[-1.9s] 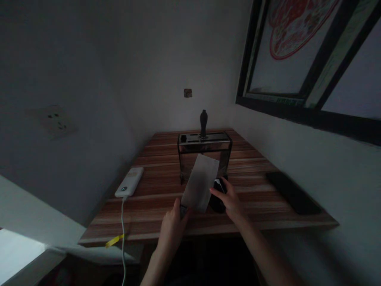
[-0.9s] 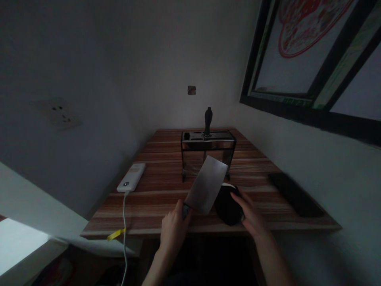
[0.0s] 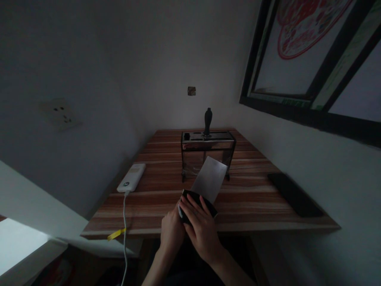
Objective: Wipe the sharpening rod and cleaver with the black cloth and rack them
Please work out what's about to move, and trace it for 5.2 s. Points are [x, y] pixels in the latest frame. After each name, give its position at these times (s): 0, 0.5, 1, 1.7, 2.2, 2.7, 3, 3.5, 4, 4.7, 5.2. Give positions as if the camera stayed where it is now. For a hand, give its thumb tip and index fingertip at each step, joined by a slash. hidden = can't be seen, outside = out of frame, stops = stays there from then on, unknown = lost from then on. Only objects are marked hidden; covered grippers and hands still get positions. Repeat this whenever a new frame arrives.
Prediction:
black cloth: [198, 204] [200, 200] [201, 190] [203, 198] [217, 166] [220, 168] [206, 189] [198, 207] [205, 196] [219, 164] [214, 172]
left hand: [180, 214]/[185, 205] [182, 215]/[184, 201] [186, 210]/[184, 206] [185, 215]/[184, 203] [188, 211]/[184, 206] [189, 212]/[185, 209] [185, 213]/[182, 203] [181, 216]/[185, 203] [185, 214]/[183, 205] stops
right hand: [189, 222]/[180, 202] [195, 216]/[183, 197] [195, 205]/[184, 188] [198, 214]/[184, 196] [209, 179]/[202, 164] [211, 179]/[204, 165] [197, 205]/[189, 188] [189, 225]/[180, 207] [197, 211]/[189, 194] [211, 173]/[206, 159] [205, 185]/[198, 170]

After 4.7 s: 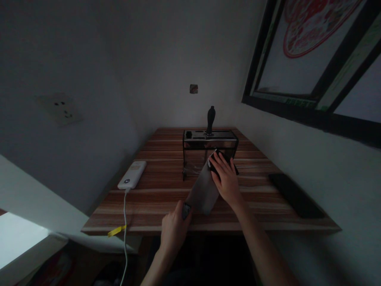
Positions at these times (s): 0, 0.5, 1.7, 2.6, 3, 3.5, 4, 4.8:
black cloth: [221, 163] [216, 172] [204, 198] [221, 162] [220, 168] [200, 207] [200, 206] [213, 179]
left hand: [188, 210]/[185, 206] [188, 210]/[184, 206] [185, 214]/[184, 203] [188, 211]/[185, 206] [188, 211]/[184, 204] [182, 216]/[185, 202] [180, 216]/[185, 203] [187, 212]/[184, 205]
right hand: [213, 172]/[209, 158] [206, 184]/[200, 169] [196, 213]/[187, 195] [211, 172]/[206, 159] [210, 179]/[204, 165] [190, 224]/[182, 205] [189, 224]/[182, 205] [202, 192]/[196, 177]

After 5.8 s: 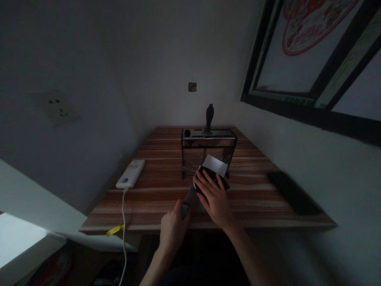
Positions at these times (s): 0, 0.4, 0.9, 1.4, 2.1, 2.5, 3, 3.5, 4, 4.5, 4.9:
black cloth: [210, 180] [199, 205] [200, 202] [210, 181] [216, 161] [210, 181] [199, 206] [200, 201] [207, 186] [216, 162] [219, 163]
right hand: [199, 193]/[193, 178] [188, 221]/[181, 204] [189, 217]/[182, 201] [199, 194]/[192, 180] [208, 172]/[202, 158] [201, 193]/[194, 177] [191, 223]/[181, 204] [194, 217]/[183, 199] [199, 199]/[191, 183] [209, 172]/[202, 160] [211, 172]/[205, 159]

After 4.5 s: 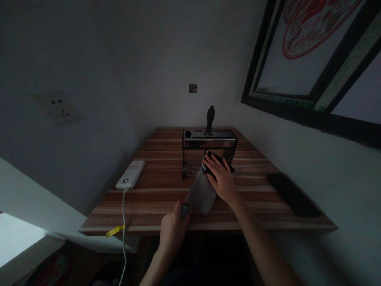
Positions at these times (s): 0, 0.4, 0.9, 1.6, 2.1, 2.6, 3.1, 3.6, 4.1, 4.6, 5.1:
black cloth: [217, 164] [220, 164] [205, 197] [200, 207] [207, 194] [218, 167] [222, 166] [221, 177] [202, 206] [201, 207] [211, 188]
left hand: [187, 210]/[184, 206] [188, 210]/[185, 209] [185, 213]/[184, 204] [181, 216]/[186, 206] [186, 213]/[184, 206] [188, 210]/[184, 208] [188, 212]/[185, 209] [189, 212]/[185, 209] [182, 216]/[186, 207] [182, 216]/[186, 208] [187, 212]/[185, 208]
right hand: [209, 174]/[202, 161] [211, 174]/[205, 160] [197, 211]/[189, 193] [192, 225]/[183, 205] [199, 208]/[190, 191] [209, 179]/[203, 165] [212, 176]/[208, 162] [212, 188]/[207, 173] [194, 222]/[186, 203] [194, 225]/[185, 205] [202, 201]/[195, 185]

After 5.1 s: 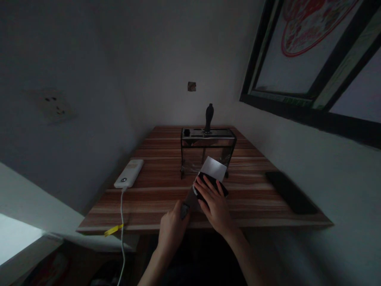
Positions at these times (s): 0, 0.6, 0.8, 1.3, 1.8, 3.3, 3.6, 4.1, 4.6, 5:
black cloth: [210, 187] [220, 165] [221, 165] [216, 178] [200, 207] [218, 165] [220, 165] [214, 178] [200, 207] [200, 206]
left hand: [186, 211]/[184, 207] [187, 210]/[184, 207] [187, 210]/[185, 208] [187, 210]/[184, 205] [180, 214]/[185, 204] [187, 209]/[184, 206] [187, 210]/[184, 208] [187, 210]/[185, 207] [180, 216]/[185, 205] [180, 216]/[185, 205]
right hand: [201, 199]/[194, 183] [212, 172]/[207, 160] [212, 173]/[207, 160] [205, 187]/[200, 172] [189, 223]/[181, 203] [209, 174]/[203, 162] [210, 174]/[205, 162] [204, 189]/[199, 175] [189, 224]/[181, 205] [190, 223]/[181, 204]

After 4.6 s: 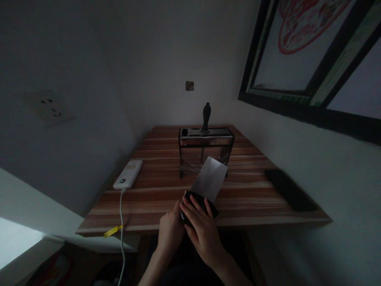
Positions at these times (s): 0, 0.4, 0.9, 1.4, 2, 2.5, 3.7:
steel cleaver: [206, 186] [205, 185] [204, 183] [202, 187] [202, 188] [204, 188] [212, 120]
black cloth: [199, 207] [199, 206] [202, 196] [210, 175] [217, 161] [228, 162] [215, 180]
left hand: [179, 216]/[184, 204] [180, 216]/[184, 205] [184, 213]/[184, 205] [186, 209]/[184, 206] [186, 210]/[184, 209] [186, 210]/[184, 207] [179, 147]/[176, 144]
right hand: [188, 224]/[180, 205] [189, 223]/[180, 204] [192, 211]/[184, 194] [201, 188]/[193, 175] [208, 173]/[202, 162] [232, 165]/[226, 156] [218, 178]/[213, 173]

